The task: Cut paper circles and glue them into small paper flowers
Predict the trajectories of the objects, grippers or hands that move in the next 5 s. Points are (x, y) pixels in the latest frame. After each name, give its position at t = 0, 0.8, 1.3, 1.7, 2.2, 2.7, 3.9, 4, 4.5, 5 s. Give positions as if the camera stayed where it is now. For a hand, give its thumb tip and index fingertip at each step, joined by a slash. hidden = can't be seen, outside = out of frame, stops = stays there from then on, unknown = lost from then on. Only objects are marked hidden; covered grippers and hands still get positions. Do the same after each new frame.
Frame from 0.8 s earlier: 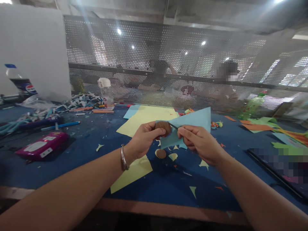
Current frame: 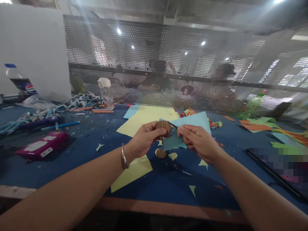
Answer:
light blue paper sheet: (190, 124) (193, 125) (194, 125) (194, 125) (194, 124) (194, 124) (195, 125) stops
brown cardboard disc: (164, 128) (165, 130) (164, 128) (165, 129) (165, 127) (165, 127) (164, 128) (164, 128) (164, 129) (153, 125)
left hand: (168, 130)/(168, 129) (169, 132)/(169, 130) (168, 130)/(168, 128) (170, 131)/(168, 129) (168, 130)/(166, 126) (169, 130)/(167, 126) (166, 131)/(166, 130) (166, 131)/(166, 129) (165, 133)/(167, 129) (157, 130)/(159, 127)

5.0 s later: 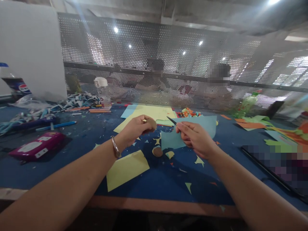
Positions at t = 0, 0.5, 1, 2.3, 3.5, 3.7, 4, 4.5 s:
light blue paper sheet: (192, 123) (193, 124) (151, 114) (131, 121) stops
dark scissors: (175, 123) (175, 124) (175, 126) (170, 142) stops
brown cardboard disc: (150, 124) (149, 133) (147, 141) hidden hidden hidden hidden hidden
small blue paper circle: hidden hidden (149, 145) hidden (148, 143) (148, 142) (149, 143) (151, 129)
left hand: (154, 129)/(156, 127) (166, 136)/(167, 129) (145, 117)/(146, 118) (164, 157)/(161, 149) (151, 143)/(148, 141) (152, 145)/(147, 141) (152, 146)/(146, 142) (157, 133)/(151, 126)
right hand: (176, 123)/(179, 133) (176, 123)/(178, 133) (174, 126)/(176, 134) (171, 145)/(176, 146) (171, 144)/(176, 144) (171, 144)/(177, 144) (171, 145)/(176, 144) (172, 144)/(178, 141)

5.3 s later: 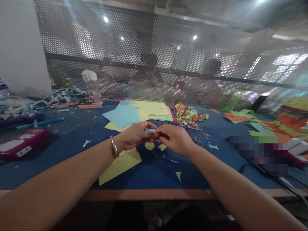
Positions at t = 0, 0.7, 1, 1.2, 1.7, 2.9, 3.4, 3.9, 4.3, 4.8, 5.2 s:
small blue paper circle: (152, 132) (155, 129) (154, 128) (155, 128) (155, 128) (155, 124) (156, 131) (158, 133) (156, 135) (154, 131) (158, 132)
left hand: (162, 135)/(157, 130) (158, 132)/(156, 130) (158, 132)/(157, 125) (158, 131)/(157, 126) (157, 132)/(156, 129) (158, 127)/(153, 130) (157, 136)/(155, 137) (156, 131)/(155, 125) (155, 140)/(158, 136) (157, 129)/(155, 129) (159, 132)/(158, 133)
right hand: (160, 137)/(156, 137) (160, 132)/(161, 135) (160, 131)/(161, 134) (160, 131)/(161, 134) (160, 132)/(161, 134) (162, 129)/(164, 131) (160, 133)/(163, 134) (163, 135)/(165, 136) (162, 134)/(163, 135) (159, 135)/(156, 134) (159, 132)/(160, 133)

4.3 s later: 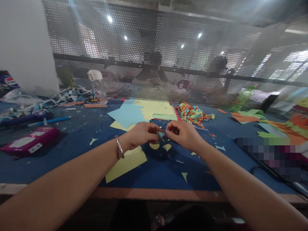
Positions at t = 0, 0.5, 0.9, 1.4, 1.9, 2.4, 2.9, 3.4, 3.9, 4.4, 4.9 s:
small yellow paper circle: (154, 146) (154, 146) (154, 146) (154, 146) (154, 146) (154, 146) (154, 146) (155, 145) (152, 135) (158, 131) (163, 132)
left hand: (160, 139)/(163, 135) (162, 129)/(160, 129) (165, 131)/(164, 132) (163, 136)/(163, 134) (165, 138)/(161, 140) (167, 136)/(163, 139) (163, 134)/(160, 137) (157, 148)/(154, 144) (154, 137)/(153, 131) (162, 130)/(157, 129) (166, 134)/(160, 130)
right hand: (167, 134)/(168, 135) (164, 134)/(162, 134) (164, 132)/(166, 133) (163, 132)/(165, 132) (162, 134)/(165, 134) (163, 132)/(168, 134) (163, 130)/(167, 133) (165, 136)/(166, 139) (167, 132)/(167, 135) (163, 136)/(161, 132) (165, 131)/(166, 133)

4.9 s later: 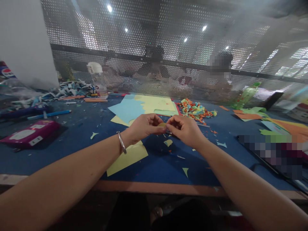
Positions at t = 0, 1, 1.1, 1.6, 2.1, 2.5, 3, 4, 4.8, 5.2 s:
left hand: (168, 129)/(162, 125) (164, 127)/(162, 128) (163, 126)/(163, 127) (164, 129)/(164, 127) (159, 133)/(161, 127) (162, 130)/(164, 122) (160, 129)/(161, 127) (164, 125)/(161, 125) (167, 127)/(166, 128) (166, 128)/(166, 130)
right hand: (167, 126)/(168, 129) (167, 128)/(167, 130) (167, 128)/(167, 130) (167, 130)/(169, 131) (166, 134)/(167, 134) (168, 134)/(170, 133) (170, 129)/(171, 130) (167, 128)/(165, 130) stops

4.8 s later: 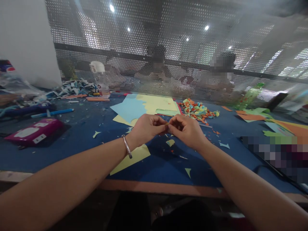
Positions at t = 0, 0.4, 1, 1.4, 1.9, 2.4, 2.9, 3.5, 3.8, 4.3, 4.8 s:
small blue paper circle: hidden hidden hidden hidden hidden (160, 131) (161, 125) (165, 123) (167, 120) (165, 120) (167, 123)
small yellow paper circle: (167, 126) (167, 127) (166, 128) (168, 129) (168, 128) (168, 126) (168, 123) (170, 120) (175, 115) (170, 119) (168, 120)
left hand: (170, 127)/(168, 128) (169, 128)/(168, 130) (167, 134)/(167, 133) (173, 136)/(170, 136) (170, 130)/(168, 135) (159, 134)/(159, 129) (162, 128)/(159, 127) (165, 126)/(167, 122) (168, 120)/(168, 118) (165, 116)/(165, 117) (166, 119)/(166, 118)
right hand: (169, 128)/(170, 129) (169, 128)/(170, 127) (169, 129)/(170, 130) (169, 128)/(172, 129) (169, 127)/(172, 129) (171, 126)/(173, 127) (171, 123)/(173, 125) (173, 120)/(175, 122) (178, 115)/(180, 118) (172, 120)/(174, 122) (172, 122)/(173, 124)

